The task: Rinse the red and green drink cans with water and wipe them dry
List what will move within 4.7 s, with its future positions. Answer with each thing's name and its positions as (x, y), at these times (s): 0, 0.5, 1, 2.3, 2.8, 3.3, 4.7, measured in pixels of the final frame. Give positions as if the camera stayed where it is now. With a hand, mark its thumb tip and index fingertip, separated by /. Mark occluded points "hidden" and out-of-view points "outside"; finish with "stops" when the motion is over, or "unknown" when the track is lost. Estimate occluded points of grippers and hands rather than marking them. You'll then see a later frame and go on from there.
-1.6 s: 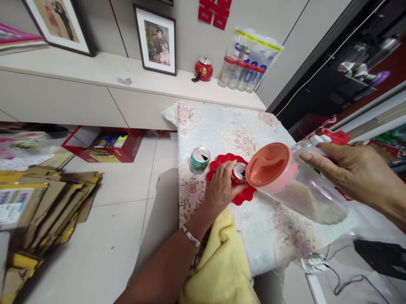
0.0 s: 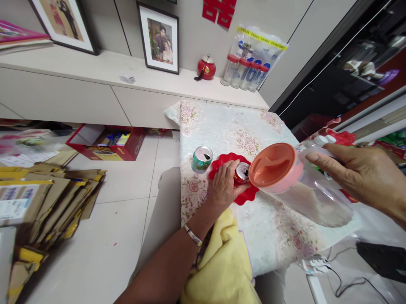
right hand: (311, 157)/(335, 172) (311, 160)/(320, 172) unknown

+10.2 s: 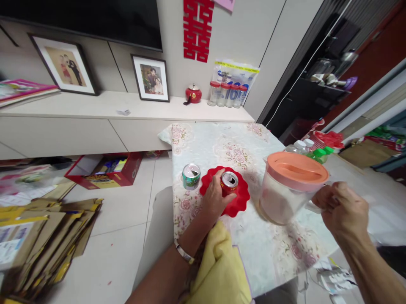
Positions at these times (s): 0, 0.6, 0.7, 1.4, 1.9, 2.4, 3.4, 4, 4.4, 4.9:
clear plastic pitcher with orange lid: (289, 187) (292, 190) (292, 190) (293, 191) (294, 191) (289, 189) (276, 183) (276, 180) stops
right hand: (324, 182)/(339, 204) (328, 196)/(335, 217) (327, 196)/(335, 217) (333, 196)/(332, 216) (329, 196)/(333, 216) unknown

